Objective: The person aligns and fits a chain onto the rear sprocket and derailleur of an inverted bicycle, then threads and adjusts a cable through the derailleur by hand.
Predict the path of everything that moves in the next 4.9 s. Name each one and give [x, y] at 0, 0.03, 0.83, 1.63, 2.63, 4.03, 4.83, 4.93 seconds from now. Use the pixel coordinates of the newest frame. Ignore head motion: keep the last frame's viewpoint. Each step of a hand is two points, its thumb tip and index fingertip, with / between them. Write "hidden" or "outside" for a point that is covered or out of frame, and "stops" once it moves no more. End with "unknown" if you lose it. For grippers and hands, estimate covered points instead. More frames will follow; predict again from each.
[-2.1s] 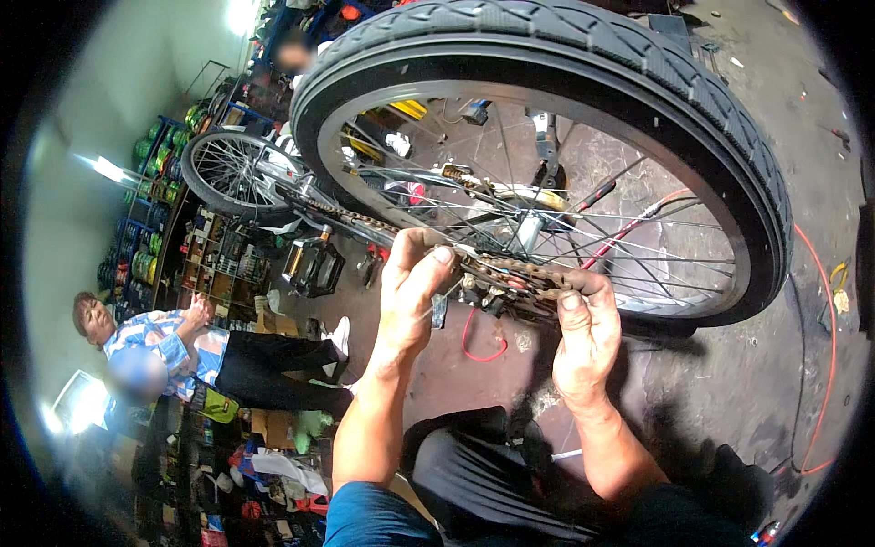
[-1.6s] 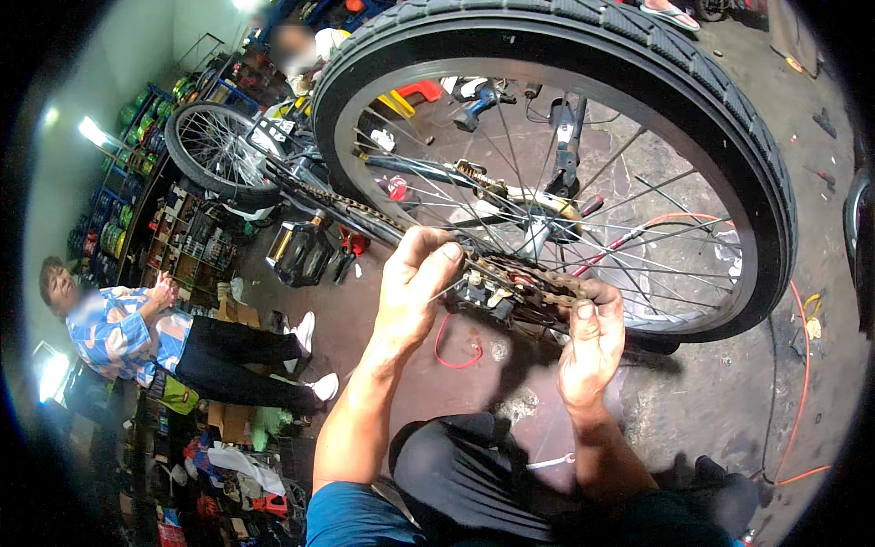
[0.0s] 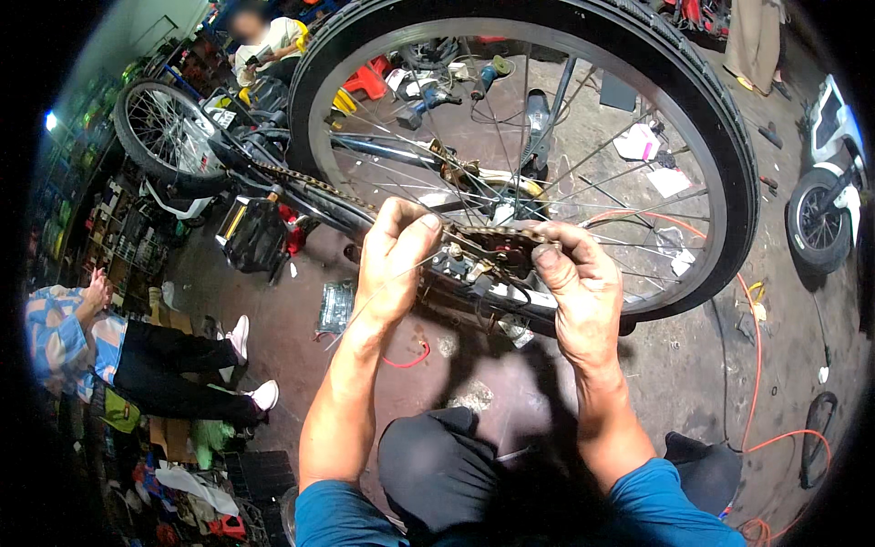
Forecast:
rusty bicycle chain: [479, 231] [479, 230] [470, 230] [457, 233] [459, 240] [468, 237] [449, 245] [449, 245]
rear derailleur: [479, 267] [479, 267] [486, 266] [539, 264] [562, 259] [513, 231] [545, 234] [555, 249]
left hand: [434, 219]/[435, 223] [435, 219]/[437, 222] [446, 221]/[443, 222] [416, 241]/[404, 205] [449, 241]/[451, 221] [442, 238]/[452, 217] [345, 269]/[336, 254] [311, 295]/[293, 284]
right hand: [540, 253]/[534, 229] [535, 254]/[528, 231] [523, 258]/[513, 231] [562, 302]/[565, 284] [592, 277]/[597, 256] [531, 296]/[526, 277] [551, 294]/[550, 264] [546, 296]/[554, 266]

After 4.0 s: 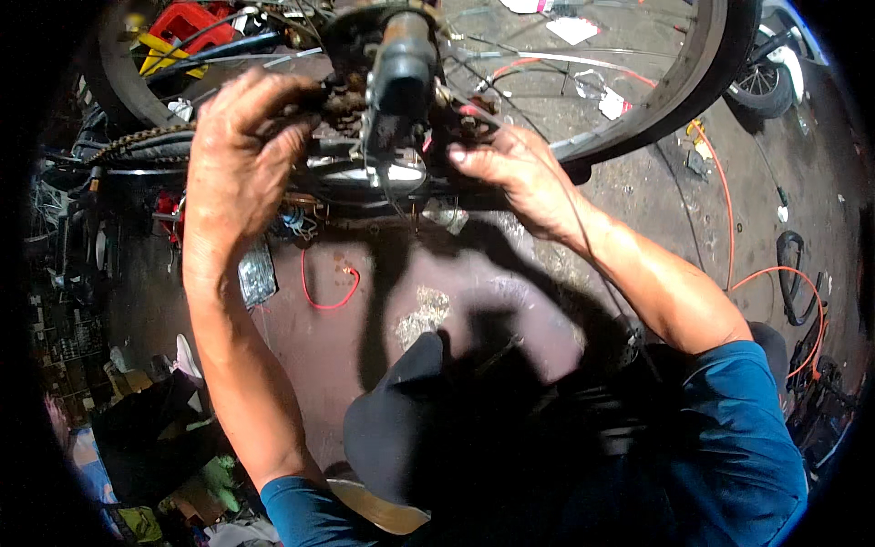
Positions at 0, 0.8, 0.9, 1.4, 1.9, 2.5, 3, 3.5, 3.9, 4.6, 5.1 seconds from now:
rusty bicycle chain: [335, 101] [310, 121] [310, 121] [310, 121] [310, 121] [310, 121] [286, 113] [332, 115] [346, 101] [351, 93] [321, 91]
rear derailleur: [403, 89] [449, 78] [468, 94] [429, 129] [326, 170] [329, 183] [360, 159] [466, 143] [532, 144] [532, 116] [372, 146]
black pedal with orange reflector: [71, 252] [71, 252] [71, 252] [82, 252] [96, 245] [119, 251] [108, 250] stops
left hand: [304, 123]/[309, 90] [197, 228]/[179, 215] [183, 285]/[157, 283] [94, 255]/[89, 246] [106, 244]/[77, 235] [124, 251]/[112, 250] [279, 167]/[268, 117] [331, 139]/[314, 111] [335, 147]/[324, 133] [334, 138]/[334, 119] [330, 159]/[316, 134]
right hand: [454, 162]/[438, 143] [482, 150]/[466, 117] [475, 155]/[472, 118] [481, 164]/[461, 133] [432, 183]/[422, 160] [441, 181]/[429, 171] [454, 179]/[447, 156] [508, 160]/[482, 133] [528, 133]/[526, 79] [499, 143]/[489, 121] [468, 170]/[439, 147]

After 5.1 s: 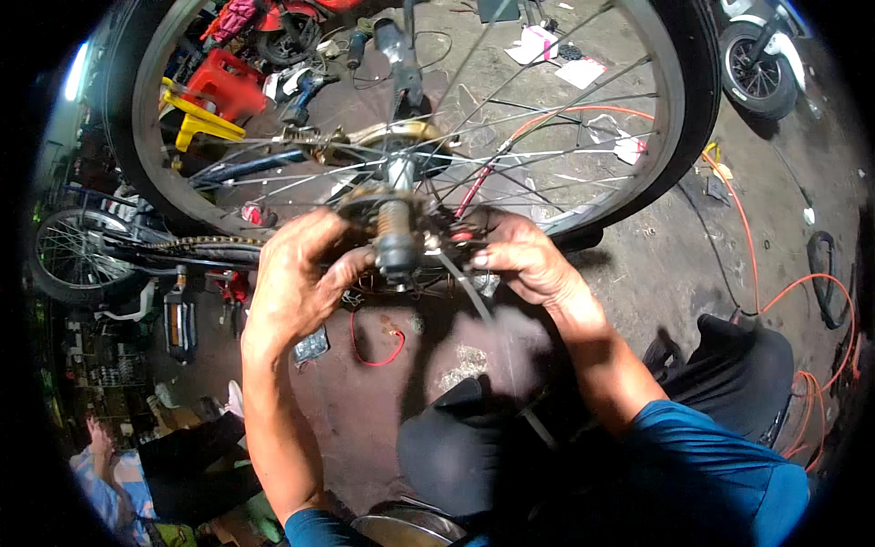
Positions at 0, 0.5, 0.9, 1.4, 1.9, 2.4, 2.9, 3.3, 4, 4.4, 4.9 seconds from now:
rusty bicycle chain: [349, 219] [391, 237] hidden hidden hidden [376, 247] [299, 244] [299, 244] [299, 244] [299, 244] [240, 248]
rear derailleur: [399, 243] [347, 279] [318, 325] [320, 315] [322, 306] [325, 297] [357, 262] [392, 253] [452, 238] [457, 266] [457, 266]
black pedal with orange reflector: [180, 325] [180, 325] [180, 325] [180, 325] [180, 325] [180, 325] [171, 322] [187, 323] [214, 316] [228, 328] [252, 348]
left hand: [365, 260]/[352, 239] [331, 288]/[339, 257] [333, 306]/[323, 277] [291, 330]/[280, 306] [292, 319]/[282, 302] [329, 287]/[322, 264] [191, 305]/[145, 296] [188, 312]/[175, 307] [227, 322]/[203, 315] [205, 282]/[198, 270] [280, 332]/[282, 281]
right hand: [480, 259]/[456, 237] [465, 257]/[452, 251] [460, 278]/[454, 245] [447, 321]/[437, 289] [429, 323]/[419, 303] [436, 287]/[427, 272] [449, 277]/[435, 248] [462, 269]/[447, 246] [499, 257]/[482, 229] [592, 365]/[571, 328] [313, 365]/[339, 349]

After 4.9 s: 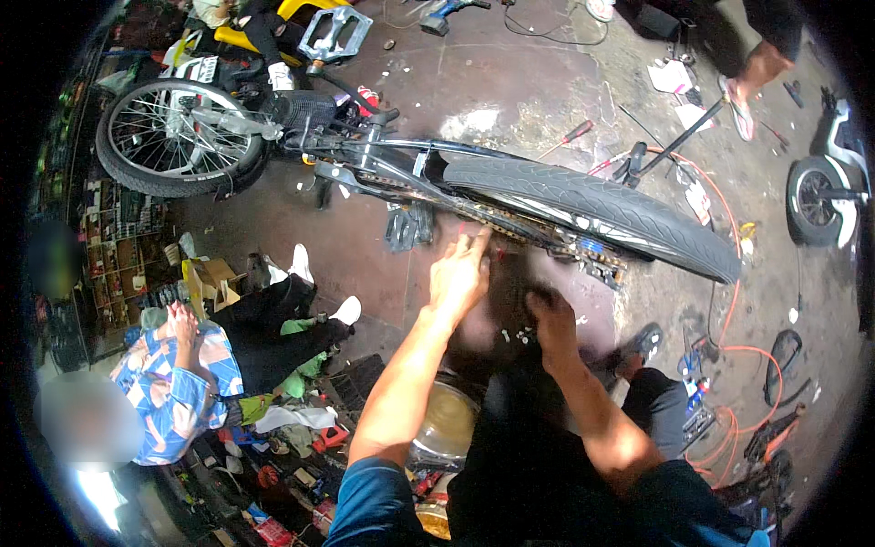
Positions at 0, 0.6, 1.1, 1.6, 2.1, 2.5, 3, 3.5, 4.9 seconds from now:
rusty bicycle chain: [499, 223] hidden hidden [380, 185] [382, 163] [362, 172] [362, 170] [360, 169] [367, 173]
black pedal with orange reflector: [447, 267] [490, 295] hidden hidden hidden hidden hidden [410, 302] [387, 308]
left hand: [483, 265]/[486, 230] [474, 268]/[482, 241] [455, 250]/[458, 230] [449, 251]/[454, 238] [365, 211]/[378, 198] [378, 268]/[367, 247] [440, 240]/[447, 236] [417, 306]/[426, 281] [389, 316]/[401, 289]
right hand: [527, 297]/[529, 286] [532, 245]/[519, 237] [555, 261]/[545, 260] [491, 255]/[494, 242] [410, 221]/[415, 194] [391, 215]/[385, 196] [386, 212]/[375, 193] [386, 209]/[371, 193] [390, 218]/[382, 201]

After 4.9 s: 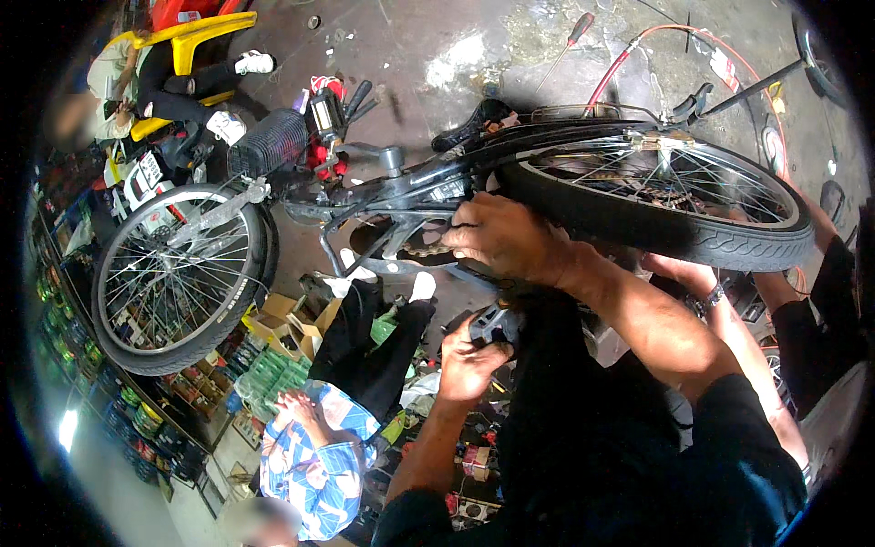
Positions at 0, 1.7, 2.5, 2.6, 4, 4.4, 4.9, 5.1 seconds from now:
rusty bicycle chain: [431, 249] [412, 230] [625, 226] stops
black pedal with orange reflector: [495, 327] [488, 297] [508, 299] stops
left hand: [509, 348]/[507, 315] [510, 280]/[503, 263] [526, 307]/[518, 279] [528, 309]/[519, 280] [644, 246]/[640, 236] [652, 202]/[653, 194] [650, 200]/[653, 193] [676, 229]/[669, 219]
right hand: [466, 254]/[449, 244] [450, 240]/[443, 232] [681, 257]/[690, 240] [683, 252]/[691, 235] [696, 177]/[684, 177] [695, 180]/[686, 182] [697, 181]/[686, 170] [709, 184]/[700, 175]

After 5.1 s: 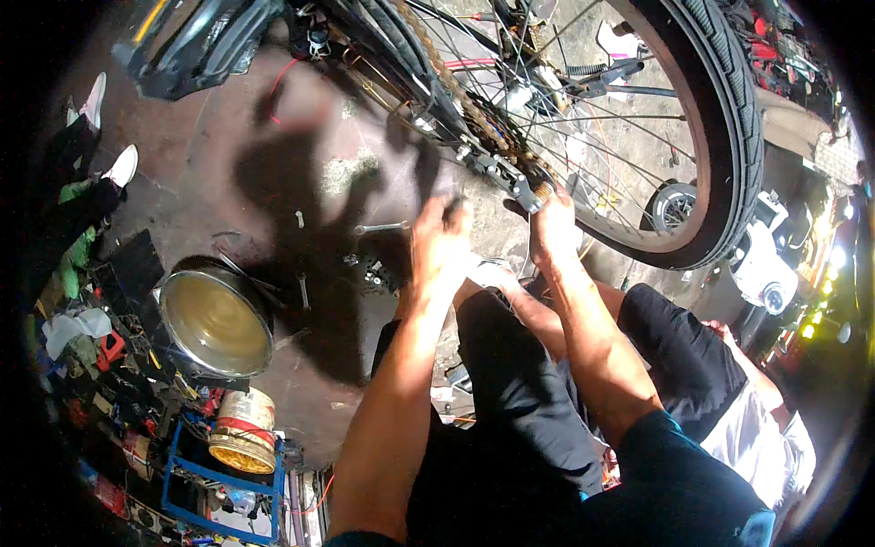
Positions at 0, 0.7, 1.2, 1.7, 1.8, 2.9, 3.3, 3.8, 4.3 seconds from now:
black bicycle: [513, 96] [498, 86] [519, 62] [508, 57] [546, 27] [514, 86] [500, 84] [494, 96] [493, 58]
left hand: [461, 209]/[451, 199] [497, 259]/[487, 241] [462, 159]/[458, 146] [481, 153]/[476, 142] [469, 165]/[462, 150] [448, 147]/[448, 153] [487, 178]/[458, 176] [462, 158]/[444, 164] [461, 178]/[444, 164]
right hand: [536, 178]/[522, 172] [684, 192]/[709, 137] [669, 232]/[689, 180] [656, 250]/[679, 177] [656, 252]/[680, 173] [686, 218]/[707, 155] [681, 129]/[649, 130] [555, 49]/[542, 33] outside/[496, 10]

